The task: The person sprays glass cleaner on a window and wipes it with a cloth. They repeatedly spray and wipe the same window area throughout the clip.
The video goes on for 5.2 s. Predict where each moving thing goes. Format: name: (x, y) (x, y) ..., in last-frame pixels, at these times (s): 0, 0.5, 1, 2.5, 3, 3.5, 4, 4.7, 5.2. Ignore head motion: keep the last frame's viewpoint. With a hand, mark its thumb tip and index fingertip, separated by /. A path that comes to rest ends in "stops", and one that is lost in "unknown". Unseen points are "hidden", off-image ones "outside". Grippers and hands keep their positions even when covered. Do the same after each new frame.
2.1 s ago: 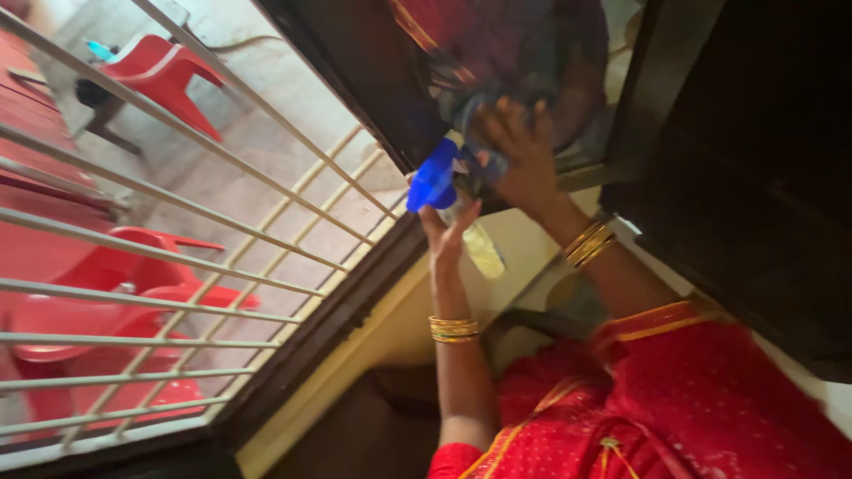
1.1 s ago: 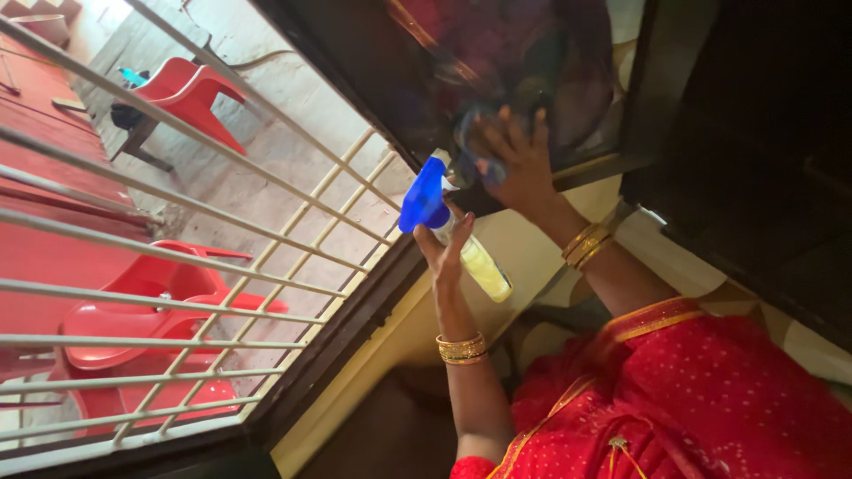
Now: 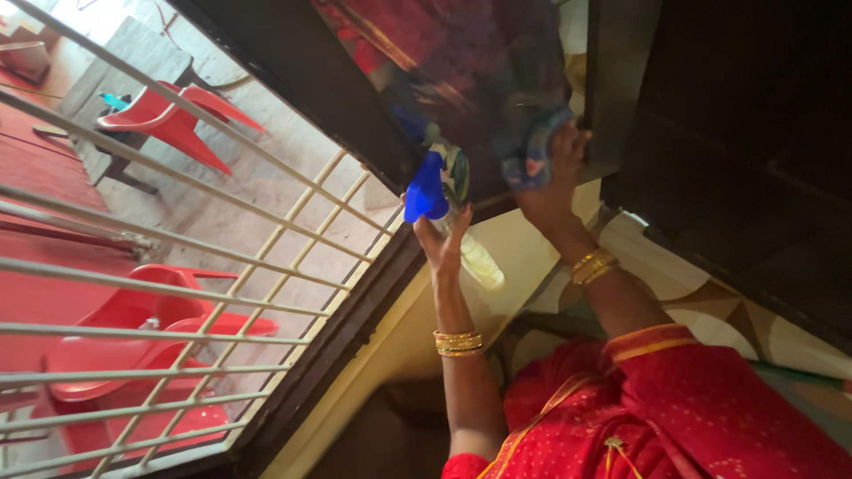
blue patterned cloth: (539, 149) (529, 43) (551, 158) (435, 92) (485, 187) (472, 84) (494, 186) (492, 82) (520, 175)
left hand: (469, 207)/(436, 182) (474, 208)/(446, 187) (476, 211)/(439, 193) (464, 224)/(444, 203) (463, 229)/(444, 202) (461, 228)/(442, 202) (462, 227)/(449, 208) (474, 218)/(450, 195) (472, 217)/(454, 192)
right hand: (510, 167)/(559, 124) (504, 65)/outside (520, 177)/(572, 135) (426, 116)/(414, 77) (492, 202)/(466, 184) (473, 103)/(488, 45) (492, 203)/(477, 185) (462, 103)/(497, 38) (514, 199)/(514, 168)

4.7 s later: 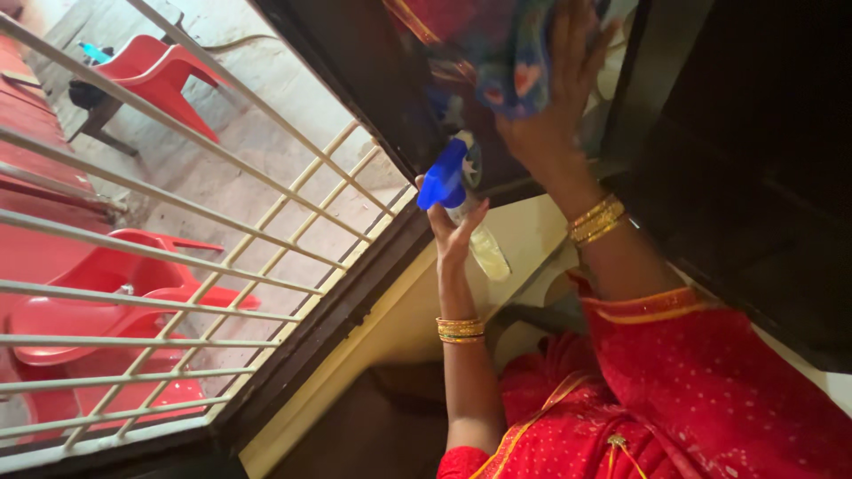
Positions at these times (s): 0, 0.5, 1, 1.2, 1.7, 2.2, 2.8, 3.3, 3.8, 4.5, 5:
spray bottle with blue trigger head: (465, 217) (464, 217) (417, 251) (397, 251) (386, 235) (383, 242) (383, 235) (381, 236) (382, 235) (384, 241) (383, 244)
blue patterned cloth: (522, 64) (532, 166) (437, 154) (387, 98) (437, 144) (452, 193) (432, 157) (426, 107) (463, 203) (464, 178) (522, 171)
dark-framed glass window panel: (493, 73) (493, 73) (482, 122) (458, 131) (424, 105) (410, 158) stops
left hand: (485, 205)/(461, 180) (485, 204)/(468, 177) (426, 228)/(404, 209) (410, 228)/(387, 207) (406, 215)/(385, 194) (403, 227)/(387, 204) (403, 220)/(390, 199) (401, 221)/(388, 195) (402, 219)/(389, 199) (405, 228)/(393, 208) (405, 231)/(386, 203)
right hand: (487, 84)/(534, 16) (523, 189)/(526, 158) (426, 172)/(420, 138) (379, 115)/(386, 66) (419, 150)/(458, 112) (441, 198)/(475, 168) (420, 159)/(451, 130) (422, 122)/(439, 83) (448, 211)/(477, 180) (452, 192)/(481, 162) (451, 179)/(477, 152)

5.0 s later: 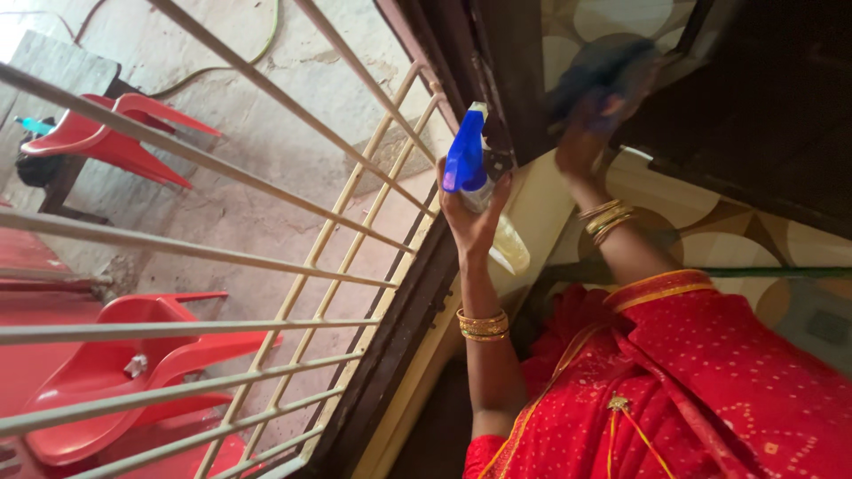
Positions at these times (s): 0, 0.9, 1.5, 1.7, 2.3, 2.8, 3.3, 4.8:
spray bottle with blue trigger head: (482, 200) (539, 175) (626, 116) (625, 112) (638, 103) (659, 86) (652, 89) (773, 318)
blue patterned cloth: (602, 85) (710, 13) outside outside outside outside outside (779, 217)
dark-framed glass window panel: (592, 40) outside outside outside outside outside outside (849, 83)
left hand: (507, 177)/(475, 151) (575, 154)/(559, 143) (654, 92)/(599, 66) (655, 84)/(598, 66) (664, 75)/(609, 54) (684, 57)/(631, 40) (679, 65)/(623, 49) (805, 286)/(741, 252)
right hand: (517, 120)/(542, 81) outside outside outside outside (670, 7)/outside outside (782, 183)/(762, 201)

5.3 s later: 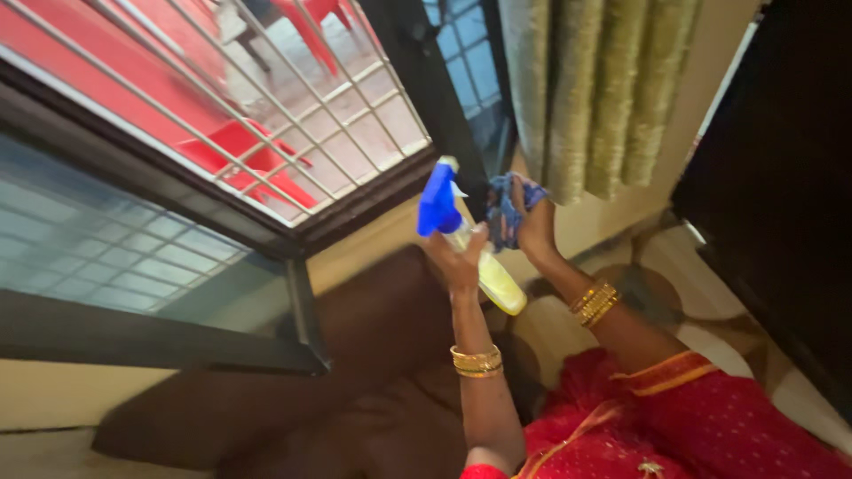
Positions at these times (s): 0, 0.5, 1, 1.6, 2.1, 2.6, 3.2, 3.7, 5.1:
spray bottle with blue trigger head: (466, 241) (415, 219) (399, 203) (382, 181) (390, 174) (402, 173) (395, 157) (395, 154) (391, 169)
blue patterned cloth: (510, 208) (457, 157) (371, 88) (366, 93) (368, 26) (443, 119) outside (485, 100) (428, 42)
dark-framed glass window panel: (466, 87) (410, 42) (395, 13) (361, 10) stops
left hand: (486, 226)/(452, 198) (425, 199)/(394, 182) (389, 190)/(357, 161) (378, 169)/(357, 147) (396, 163)/(364, 148) (416, 167)/(387, 153) (415, 151)/(356, 143) (415, 150)/(357, 138) (401, 161)/(356, 146)
right hand: (513, 184)/(504, 196) (454, 129)/(440, 143) (356, 119)/(352, 68) (349, 120)/(350, 83) (361, 30)/outside (431, 138)/(432, 105) outside (478, 94)/(484, 93) (409, 50)/(426, 18)

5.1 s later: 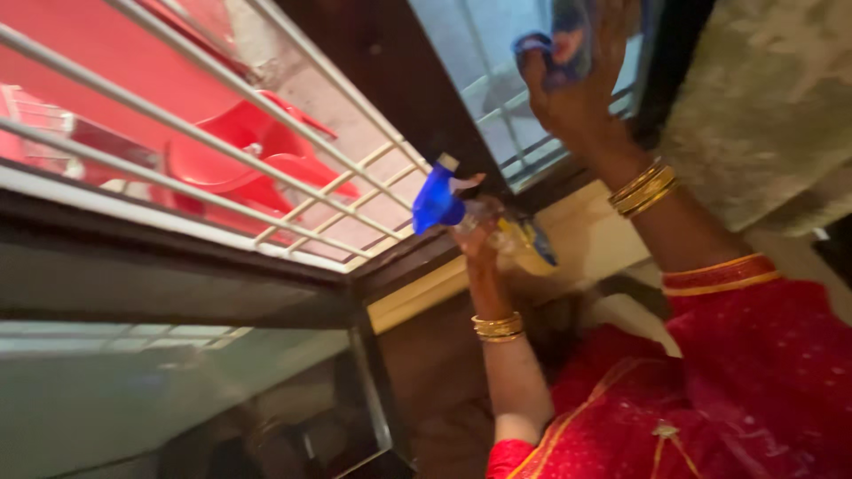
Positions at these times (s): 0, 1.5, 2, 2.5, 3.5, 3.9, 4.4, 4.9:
blue patterned cloth: (566, 47) (604, 22) (579, 138) (498, 98) (507, 53) (575, 145) (495, 36) (569, 100)
left hand: (502, 212)/(434, 188) (490, 226)/(465, 187) (492, 232)/(473, 191) (494, 236)/(481, 194) (494, 227)/(476, 186) (495, 223)/(477, 184) (499, 232)/(481, 194) (501, 222)/(481, 186)
right hand: (530, 59)/(568, 7) (553, 29)/outside (566, 119)/(583, 103) (476, 90)/(479, 47) (468, 56)/outside (532, 159)/(603, 111) (462, 50)/outside (522, 121)/(598, 58)

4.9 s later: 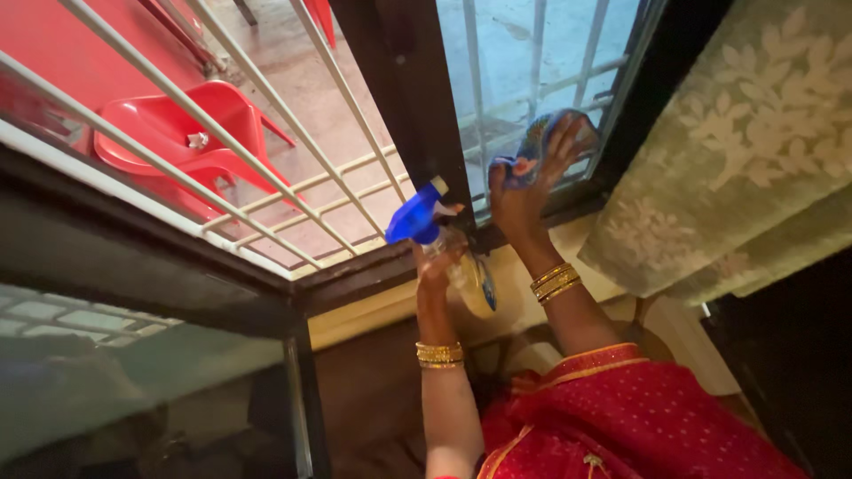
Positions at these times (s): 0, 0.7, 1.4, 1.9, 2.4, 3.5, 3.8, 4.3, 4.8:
spray bottle with blue trigger head: (445, 253) (436, 218) (440, 222) stops
blue patterned cloth: (539, 150) (480, 90) (545, 161) (576, 85) (561, 181) (516, 165) (523, 187) (504, 109) (545, 94)
left hand: (460, 249)/(448, 212) (464, 214)/(448, 171) (460, 216)/(440, 191) (464, 220)/(444, 201) (465, 221)/(443, 198) (465, 229)/(430, 180) (465, 230)/(450, 195) stops
right hand: (496, 160)/(568, 120) (466, 97)/(487, 43) (493, 175)/(546, 129) (530, 82)/(607, 37) (534, 181)/(591, 161) (471, 187)/(493, 149) (516, 193)/(493, 181) (479, 136)/(496, 93) (507, 98)/(555, 48)

